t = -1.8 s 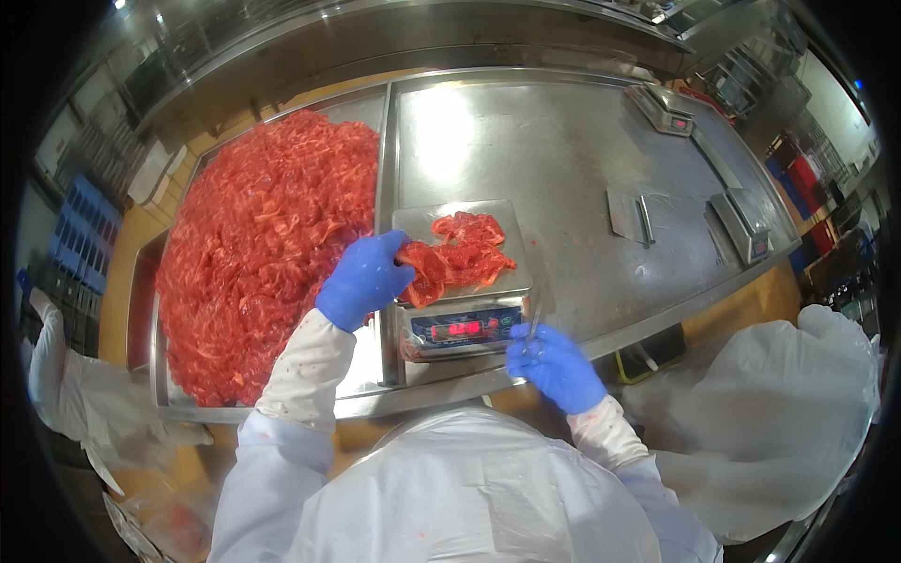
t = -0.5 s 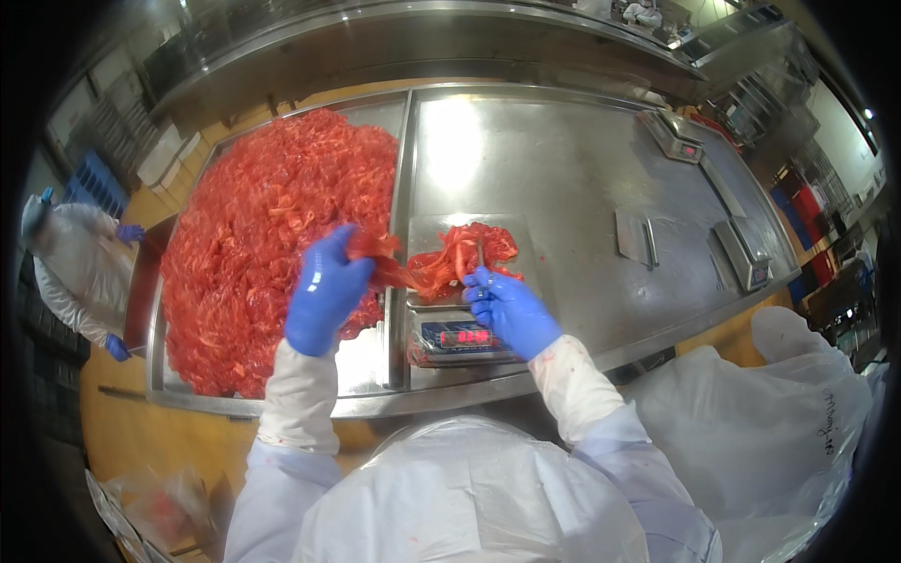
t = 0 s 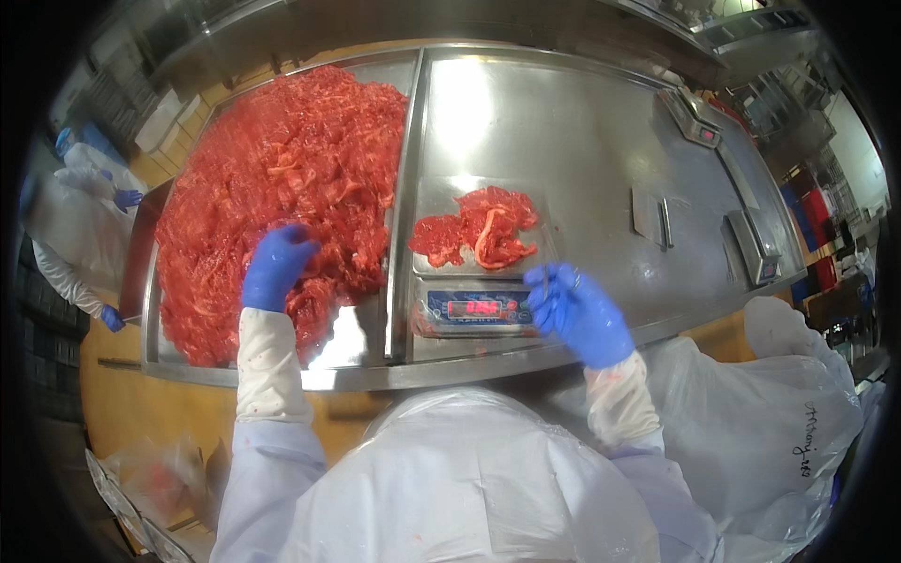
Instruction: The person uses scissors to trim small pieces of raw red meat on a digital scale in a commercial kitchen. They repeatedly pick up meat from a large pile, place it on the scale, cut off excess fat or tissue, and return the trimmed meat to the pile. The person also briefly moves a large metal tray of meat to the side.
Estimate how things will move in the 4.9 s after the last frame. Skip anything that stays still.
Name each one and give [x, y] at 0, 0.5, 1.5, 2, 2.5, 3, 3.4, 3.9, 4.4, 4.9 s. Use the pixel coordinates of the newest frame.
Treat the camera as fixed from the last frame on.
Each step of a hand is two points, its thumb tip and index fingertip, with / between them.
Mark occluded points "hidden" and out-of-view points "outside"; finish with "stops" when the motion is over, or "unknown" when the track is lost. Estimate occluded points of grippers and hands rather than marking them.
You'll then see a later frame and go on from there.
metal scissors: [545, 270] [480, 280] [462, 300] [454, 256] [474, 271] [547, 243] [473, 287] [566, 239] [571, 247] [497, 281]
small raw meat scrap: hidden hidden hidden hidden hidden hidden hidden [426, 247] [399, 242] hidden
left hand: [309, 237]/[310, 228] [403, 245]/[420, 221] [431, 267]/[429, 255] [431, 276]/[427, 261] [348, 233]/[344, 222] [420, 250]/[418, 233] [417, 245]/[417, 233] [337, 246]/[332, 227] [379, 239]/[384, 231] [455, 224]/[463, 206]
right hand: [565, 267]/[537, 276] [489, 293]/[475, 301] [456, 321]/[459, 331] [449, 273]/[441, 286] [492, 282]/[477, 297] [546, 243]/[528, 245] [483, 307]/[477, 309] [567, 266]/[548, 269] [569, 273]/[553, 275] [502, 300]/[494, 305]

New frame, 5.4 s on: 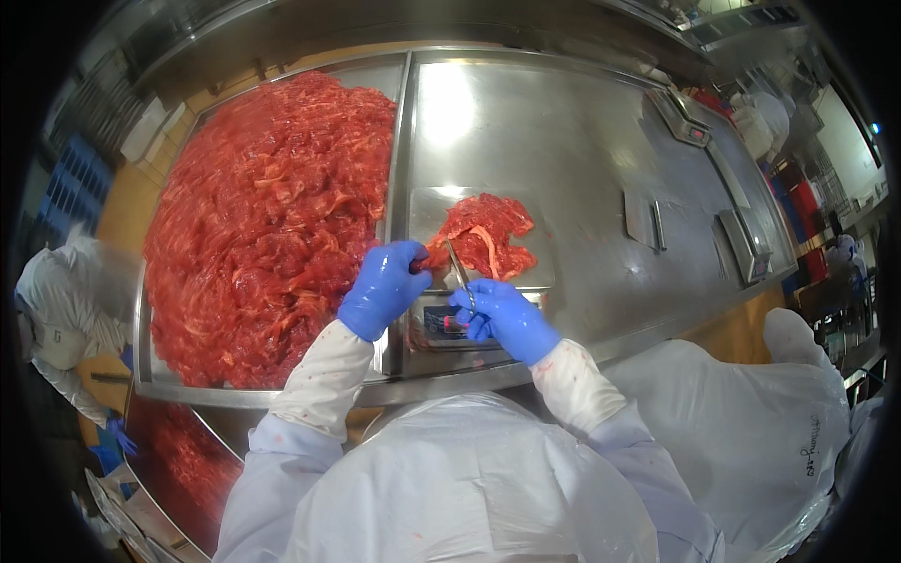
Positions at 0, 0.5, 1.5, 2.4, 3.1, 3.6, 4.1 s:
metal scissors: [460, 274] [455, 268] [517, 178] [585, 305] [585, 305] hidden hidden
left hand: [424, 272]/[423, 258] [423, 272]/[421, 257] [380, 232]/[384, 206] [243, 389]/[215, 392] [233, 395]/[209, 391] [250, 390]/[222, 384] [225, 378]/[209, 373]
right hand: [462, 303]/[455, 311] [457, 279]/[449, 294] [536, 200]/[510, 210] [580, 321]/[585, 314] [580, 326]/[584, 322] [578, 320]/[587, 320] [572, 319]/[585, 296]

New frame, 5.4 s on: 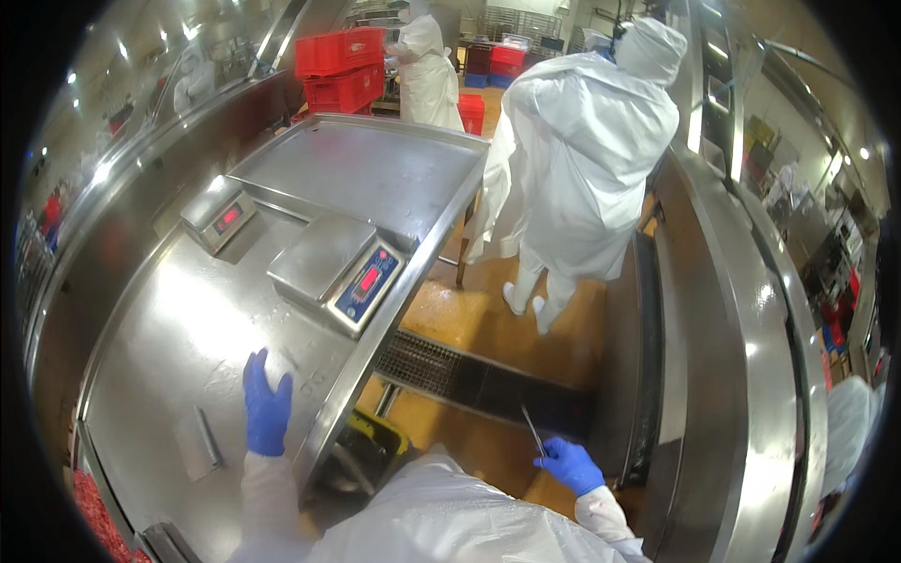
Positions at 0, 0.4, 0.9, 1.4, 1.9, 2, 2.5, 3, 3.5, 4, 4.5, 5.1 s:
metal scissors: [535, 434] [590, 375] [573, 232] [579, 196] [549, 165] [542, 159] [529, 147] [518, 136] [507, 127] [544, 115] [578, 93] [525, 55]
left hand: [284, 382]/[263, 351] [451, 256]/[444, 231] [438, 195]/[423, 189] [456, 173]/[445, 186] [461, 152]/[450, 163] [472, 145]/[461, 154] [542, 210]/[544, 215] [596, 208]/[595, 211] [581, 181]/[582, 181] [577, 172]/[578, 174] [579, 177]/[580, 179] [584, 176]/[584, 181]
right hand: [538, 462]/[546, 451] [591, 397]/[595, 394] [582, 244]/[584, 244] [584, 202]/[588, 203] [559, 165]/[557, 166] [553, 157]/[551, 159] [521, 142]/[519, 145] [512, 129]/[510, 132] [511, 122]/[507, 123] [540, 109]/[539, 115] [576, 90]/[579, 98] [527, 55]/[527, 57]

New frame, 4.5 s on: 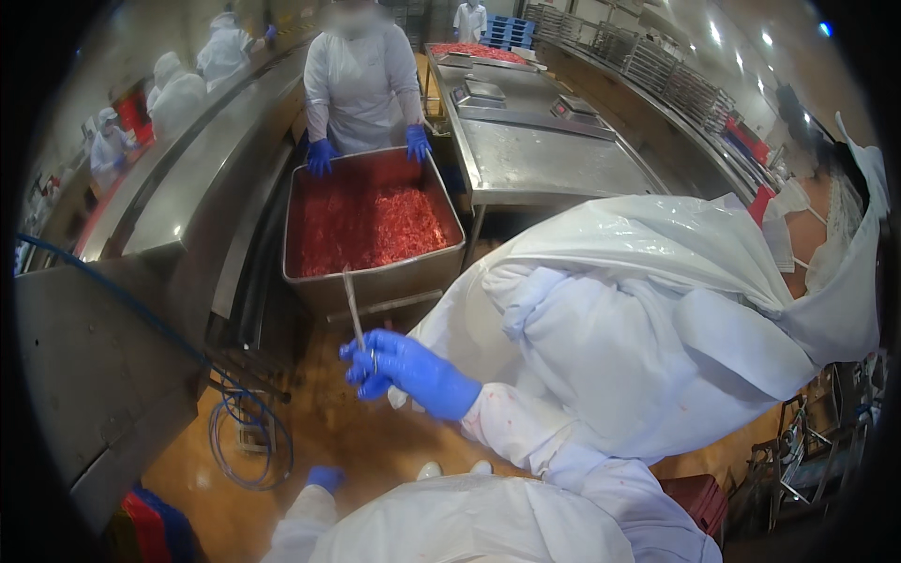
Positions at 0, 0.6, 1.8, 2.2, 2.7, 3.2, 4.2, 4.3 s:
metal scissors: [356, 321] [598, 243] [518, 431] [442, 443] [447, 460] [454, 481] [323, 495] [322, 496]
left hand: [342, 475]/[341, 477] [334, 501]/[333, 497] [286, 435]/[281, 438] [257, 399]/[252, 402] [254, 379]/[254, 381] [264, 371]/[261, 375] [308, 304]/[309, 303] [310, 303]/[311, 301]
right hand: [360, 354]/[348, 351] [595, 241]/[580, 225] [494, 445]/[498, 438] [421, 460]/[430, 456] [419, 458]/[433, 458] [436, 473]/[445, 478] [304, 488]/[307, 492] [303, 489]/[304, 492]

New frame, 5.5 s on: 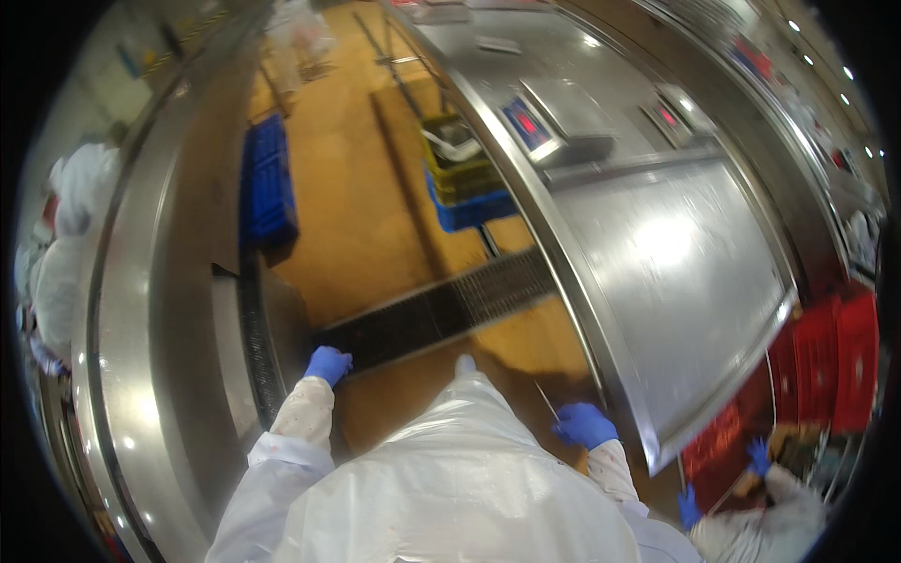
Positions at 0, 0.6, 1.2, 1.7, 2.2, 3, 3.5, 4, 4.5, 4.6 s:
metal scissors: [549, 405] [413, 159] [485, 33] outside outside outside [428, 1] outside stops
left hand: [349, 358]/[349, 366] [305, 309]/[305, 314] [327, 118]/[325, 124] [330, 75]/[328, 77] [427, 5]/[431, 4] outside [454, 4]/[459, 4] [438, 3]/[442, 3] outside outside
right hand: [552, 430]/[558, 428] [428, 166]/[428, 166] [472, 38]/[475, 40] outside/[449, 0] outside outside/[427, 2] outside/[422, 6] outside/[427, 4] stops

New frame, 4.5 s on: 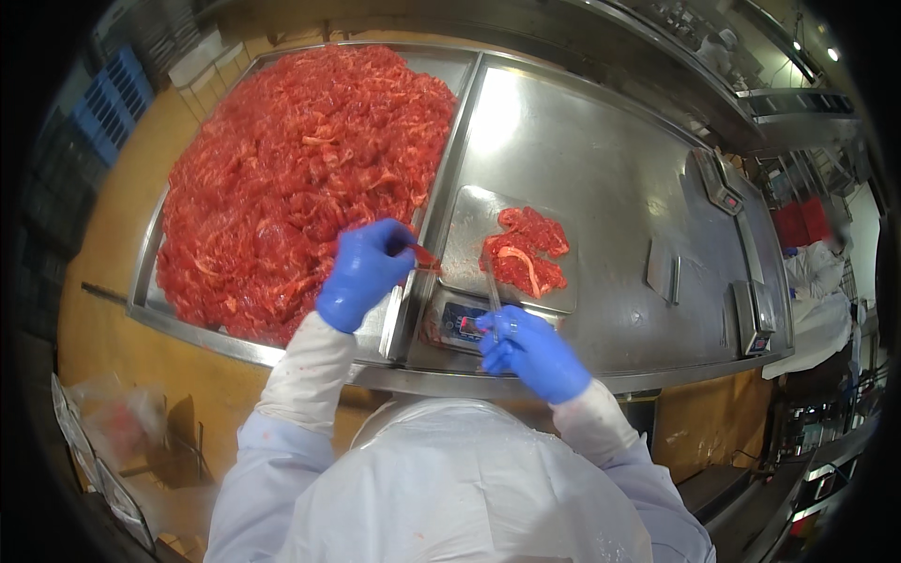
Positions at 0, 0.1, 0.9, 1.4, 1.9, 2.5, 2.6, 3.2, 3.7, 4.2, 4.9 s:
metal scissors: [494, 296] [535, 286] [508, 315] [493, 311] [476, 289] [465, 285] [470, 269] [512, 309] [472, 274] [484, 265] [489, 264]
raw meat slice with a fat strip: [521, 266] [521, 266] [526, 263] [515, 268] [506, 264] [496, 263] [498, 261] [512, 260] [508, 262] [508, 257] [517, 259]
left hand: [410, 254]/[413, 248] [376, 253]/[377, 245] [471, 247]/[472, 235] [454, 263]/[453, 254] [447, 262]/[445, 252] [447, 278]/[444, 267] [450, 280]/[447, 270] [467, 260]/[466, 248] [453, 270]/[451, 261] [443, 264]/[440, 255] [504, 264]/[486, 260]
right hand: [502, 313]/[487, 320] [536, 314]/[516, 319] [511, 339]/[501, 344] [489, 329]/[482, 336] [487, 305]/[474, 322] [467, 295]/[461, 306] [474, 279]/[466, 289] [506, 330]/[502, 339] [474, 301]/[469, 312] [497, 282]/[484, 291] [489, 307]/[485, 303]

